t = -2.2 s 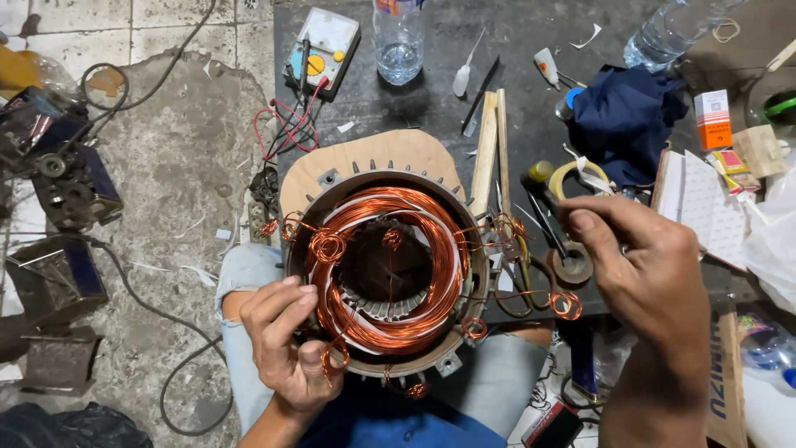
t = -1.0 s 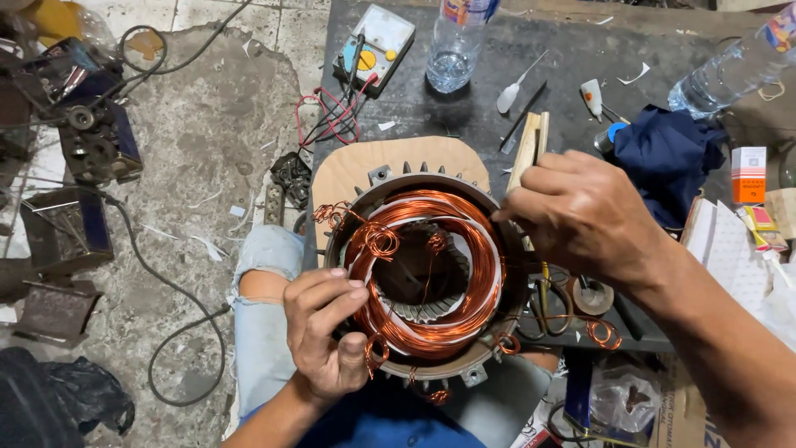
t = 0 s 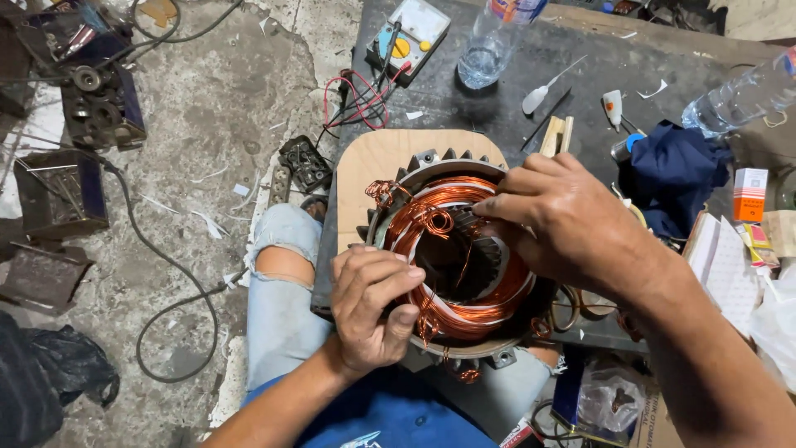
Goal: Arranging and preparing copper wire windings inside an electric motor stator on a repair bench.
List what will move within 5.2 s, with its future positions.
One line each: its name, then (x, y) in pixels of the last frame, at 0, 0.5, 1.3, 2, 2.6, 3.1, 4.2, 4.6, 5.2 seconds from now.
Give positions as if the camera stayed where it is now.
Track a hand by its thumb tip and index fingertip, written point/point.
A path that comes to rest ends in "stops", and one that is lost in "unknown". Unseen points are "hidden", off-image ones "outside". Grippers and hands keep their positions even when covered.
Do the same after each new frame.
motor stator with copper windings: (461, 258) (455, 258) (469, 263) (461, 258) (462, 260) (460, 261) (467, 258) (475, 259) (479, 267)
left hand: (412, 311)/(418, 275) (411, 306)/(417, 278) (419, 235)/(419, 206) (412, 222)/(408, 220) (399, 221)/(402, 248) (409, 203)/(389, 190) (469, 169)/(469, 172) (477, 139)/(475, 173) (566, 137)/(550, 163)
right hand: (485, 235)/(479, 213) (465, 241)/(477, 223) (489, 257)/(462, 269) (436, 212)/(414, 197) (439, 222)/(431, 212) (442, 199)/(445, 190) (448, 303)/(458, 295) stops

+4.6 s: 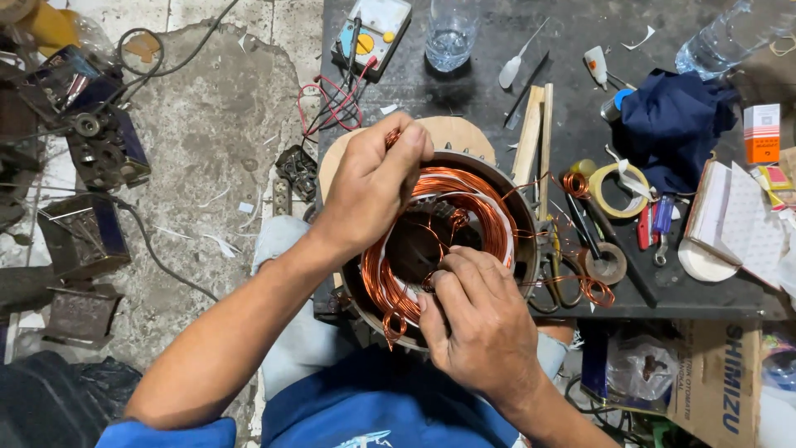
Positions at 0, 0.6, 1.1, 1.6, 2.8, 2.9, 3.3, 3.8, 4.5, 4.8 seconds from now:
motor stator with copper windings: (439, 249) (443, 257) (435, 257) (423, 252) (430, 248) (434, 247) stops
left hand: (417, 128)/(426, 162) (504, 111)/(500, 140) (433, 204)/(424, 192) (416, 164)/(405, 185) (406, 107)/(414, 89) (408, 104)/(416, 90) (394, 135)/(379, 139) (393, 178)/(359, 176) (403, 225)/(411, 211) (402, 223)/(409, 210)
right hand: (423, 293)/(435, 284) (425, 297)/(436, 289) (411, 207)/(421, 196) (454, 198)/(440, 199) (498, 211)/(502, 196) (539, 229)/(542, 219) (507, 279)/(515, 266) (401, 181)/(394, 191) (449, 171)/(450, 193) (453, 175)/(456, 198)

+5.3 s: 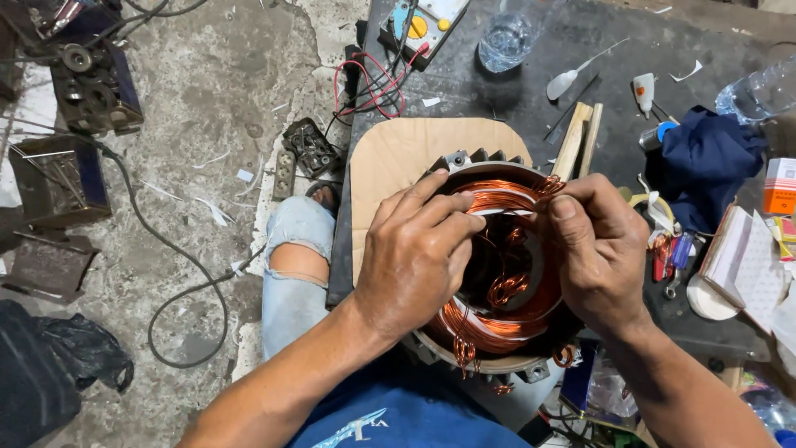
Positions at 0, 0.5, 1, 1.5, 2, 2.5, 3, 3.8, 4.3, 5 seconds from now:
motor stator with copper windings: (493, 265) (497, 270) (498, 282) (491, 272) (497, 280) (499, 280) (500, 283) (505, 275) (506, 277) (512, 275)
left hand: (465, 233)/(480, 225) (464, 235)/(481, 228) (463, 237)/(462, 233) (475, 222)/(472, 206) (477, 226)/(481, 209) (476, 217)/(478, 209) (447, 178)/(477, 150) (482, 111)/(483, 68) (485, 106)/(484, 75) (505, 142)/(522, 136)
right hand: (561, 200)/(551, 218) (584, 200)/(573, 215) (520, 197)/(520, 215) (598, 226)/(581, 229) (514, 156)/(505, 169) (477, 86)/(487, 116) (669, 129)/(654, 101) (597, 348)/(607, 328) (575, 339)/(580, 330) (577, 351)/(585, 338)

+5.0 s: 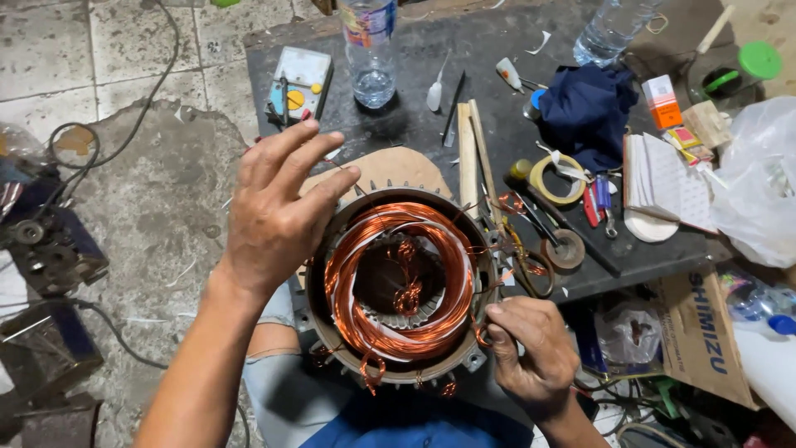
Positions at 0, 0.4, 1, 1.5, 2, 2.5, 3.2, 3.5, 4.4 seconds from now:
motor stator with copper windings: (400, 284) (400, 283) (407, 281) (399, 280) (410, 280) (411, 281) (410, 279) (421, 271) (420, 275)
left hand: (344, 179)/(354, 169) (347, 162)/(351, 168) (361, 181)/(363, 177) (353, 243)/(349, 241) (397, 256)/(383, 269) (399, 248)/(391, 261) (375, 252)/(384, 242) (378, 259)/(376, 248) (349, 264)/(359, 254)
right hand: (492, 326)/(493, 312) (495, 334)/(490, 314) (497, 332)/(492, 312) (481, 346)/(476, 319) (410, 309)/(416, 290) (431, 307)/(415, 282) (438, 302)/(431, 285) (434, 296)/(425, 281) (439, 294)/(430, 283)

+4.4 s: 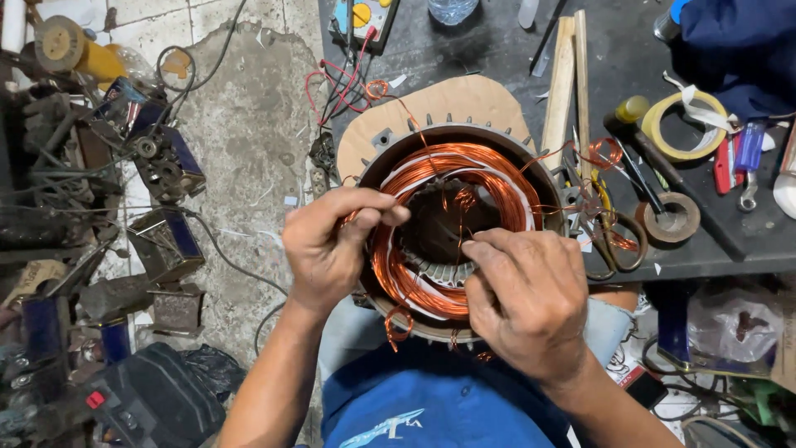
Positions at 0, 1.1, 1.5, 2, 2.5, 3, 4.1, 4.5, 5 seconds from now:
motor stator with copper windings: (456, 234) (395, 259) (380, 258) (392, 262) (402, 253) (435, 241) (436, 238) (439, 238) (447, 237)
left hand: (371, 212)/(389, 202) (353, 210)/(373, 214) (318, 331)/(323, 324) (369, 362)/(398, 321) (361, 359)/(393, 340) (387, 349)/(387, 341) (395, 356)/(389, 345) (415, 329)/(412, 301) (385, 324)/(406, 302)
right hand: (479, 257)/(469, 244) (427, 289)/(416, 277) (438, 305)/(450, 252) (389, 404)/(368, 378) (382, 405)/(403, 380) (347, 417)/(339, 415) (464, 383)/(462, 359) (460, 375)/(457, 350) (457, 371)/(458, 355)

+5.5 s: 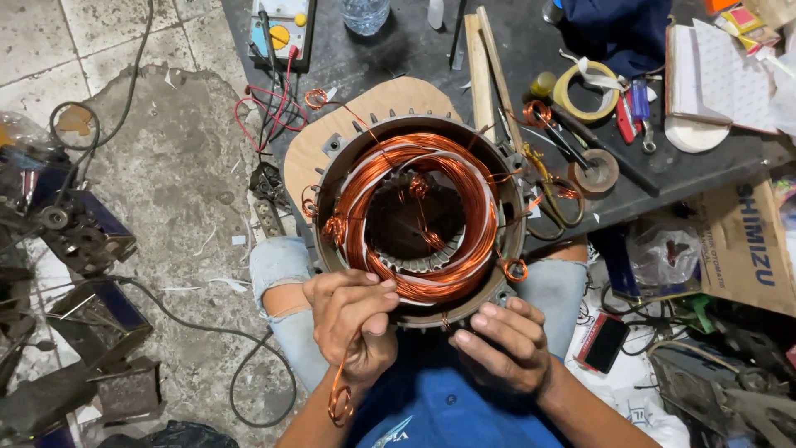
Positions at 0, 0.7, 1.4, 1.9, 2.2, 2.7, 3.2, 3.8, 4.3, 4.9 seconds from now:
motor stator with copper windings: (419, 220) (417, 218) (430, 219) (424, 226) (416, 226) (408, 225) (399, 224) (393, 225) (386, 228) (396, 232)
left hand: (378, 321)/(394, 300) (374, 315)/(389, 301) (387, 317)/(395, 299) (404, 311)/(398, 296) (316, 325)/(328, 300) (316, 194)/(304, 177) (322, 191)/(306, 165) (297, 176)/(294, 162) (303, 210)/(281, 213) (297, 249)/(264, 256)
right hand: (457, 340)/(461, 338) (462, 343)/(458, 335) (599, 232)/(584, 218) (552, 233)/(550, 214) (540, 249)/(538, 226) (539, 248)/(540, 204) (522, 259)/(533, 206) (517, 255)/(531, 202) (510, 255)/(531, 204) (518, 258)/(533, 203)

